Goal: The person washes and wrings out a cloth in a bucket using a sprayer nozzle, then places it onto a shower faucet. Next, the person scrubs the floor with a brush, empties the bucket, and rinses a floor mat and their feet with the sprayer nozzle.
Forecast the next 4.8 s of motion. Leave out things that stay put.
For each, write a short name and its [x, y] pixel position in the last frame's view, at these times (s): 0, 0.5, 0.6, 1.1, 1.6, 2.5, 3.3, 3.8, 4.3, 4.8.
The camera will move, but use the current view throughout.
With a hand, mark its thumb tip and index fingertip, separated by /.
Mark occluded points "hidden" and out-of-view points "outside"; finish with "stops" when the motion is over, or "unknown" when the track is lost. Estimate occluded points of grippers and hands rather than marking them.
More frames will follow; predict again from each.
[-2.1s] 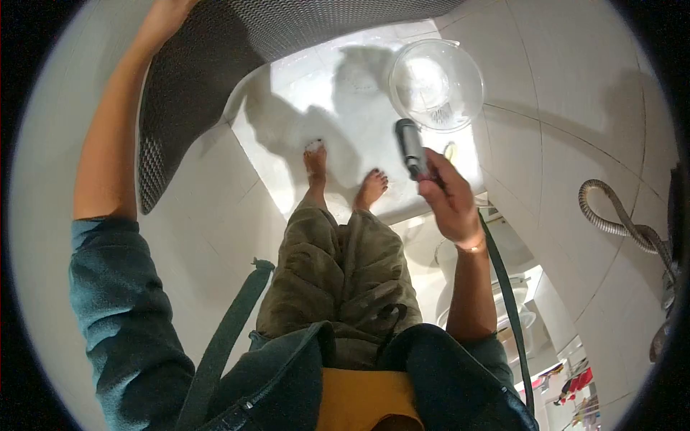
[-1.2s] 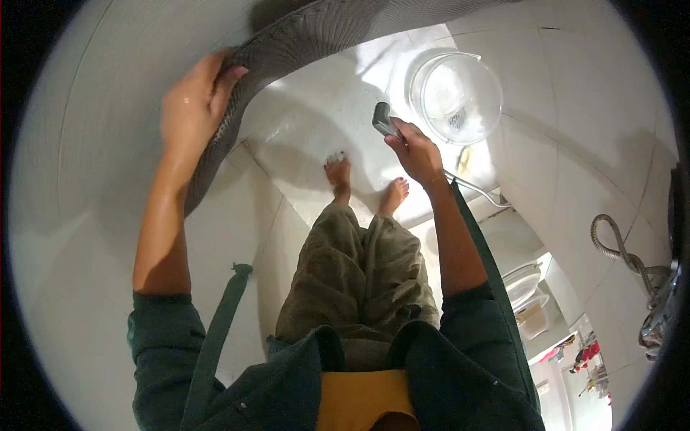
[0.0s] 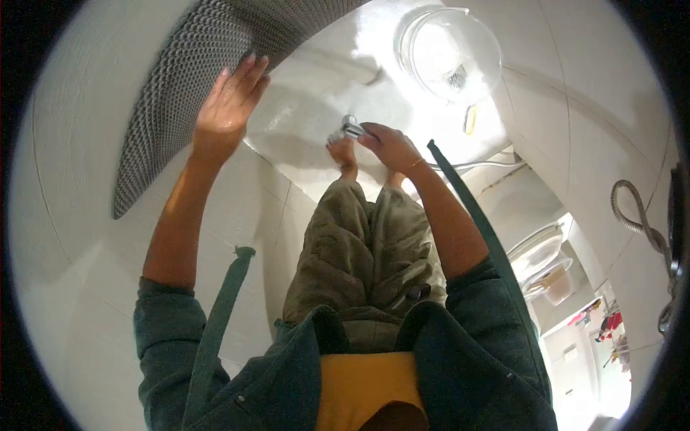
chrome handheld sprayer nozzle: [356, 129] [358, 99] [347, 103] [331, 132] [343, 118] [333, 142] [350, 140] [383, 126] [378, 130] [411, 62]
dark gray mesh floor mat: [221, 48] [221, 48] [221, 48] [221, 48] [221, 48] [221, 48] [221, 48] [221, 48] [280, 43] [244, 26]
left hand: [243, 99]/[267, 71] [294, 158]/[290, 149] [297, 173]/[294, 165] [294, 226]/[292, 221] [262, 226]/[258, 217] [246, 210]/[241, 200] [283, 173]/[282, 170] [311, 65]/[308, 62] [259, 17]/outside outside
right hand: [366, 134]/[365, 123] [366, 94]/[362, 107] [352, 97]/[349, 109] [330, 129]/[334, 134] [340, 115]/[345, 117] [329, 137]/[337, 143] [354, 141]/[355, 141] [388, 127]/[388, 132] [379, 125]/[382, 128] [422, 64]/[409, 73]

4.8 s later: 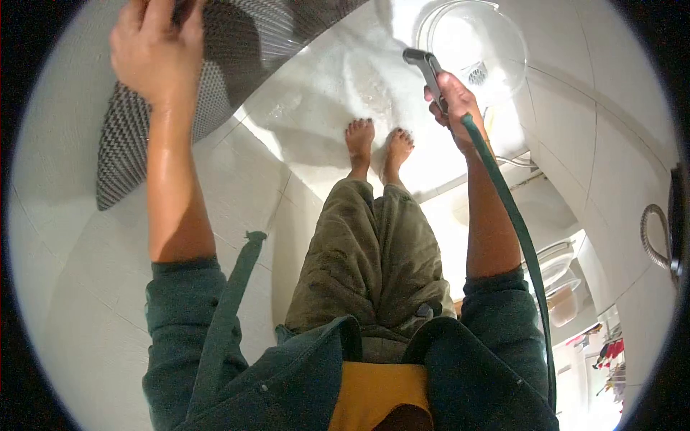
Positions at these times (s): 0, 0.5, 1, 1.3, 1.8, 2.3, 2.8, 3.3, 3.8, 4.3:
chrome handheld sprayer nozzle: [429, 71] [473, 50] [399, 38] [427, 14] outside [424, 10] outside [436, 6] [449, 39] [512, 123]
dark gray mesh floor mat: [226, 54] [185, 56] [193, 24] [198, 12] outside outside outside outside outside outside
right hand: [441, 75]/[427, 82] [481, 56]/[461, 50] [407, 47]/[417, 36] [431, 13]/[437, 15] outside [425, 1]/[424, 17] outside [443, 8]/[441, 10] [455, 44]/[455, 42] [497, 114]/[498, 122]

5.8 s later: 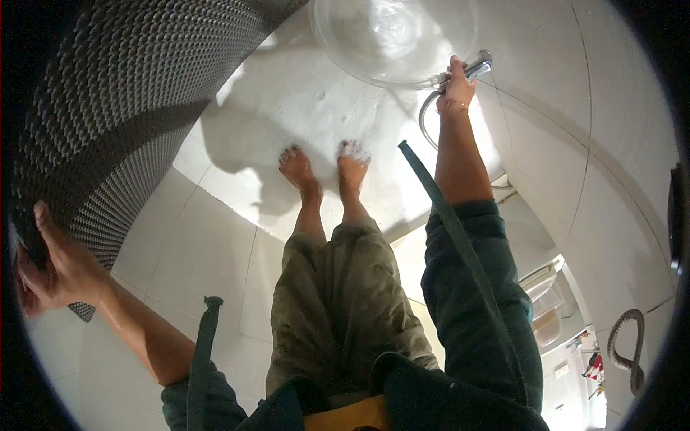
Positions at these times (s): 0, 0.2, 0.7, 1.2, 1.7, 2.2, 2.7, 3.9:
chrome handheld sprayer nozzle: [475, 68] [493, 82] [300, 133] [296, 132] [294, 142] [302, 150] [300, 162] [308, 137]
dark gray mesh floor mat: [124, 108] [122, 110] [114, 125] [122, 109] stops
clear plastic bucket: [392, 27] [391, 27] [391, 27] [391, 27] [391, 27] [391, 27] [388, 33] [387, 42]
left hand: [39, 212]/[24, 225] [43, 207]/[24, 225] [51, 189]/[28, 213] unknown
right hand: [451, 55]/[458, 63] [471, 68]/[473, 79] [303, 152]/[319, 146] [302, 147]/[320, 133] [302, 159]/[319, 148] [310, 163]/[328, 154] [305, 174]/[319, 159] [314, 151]/[325, 139]

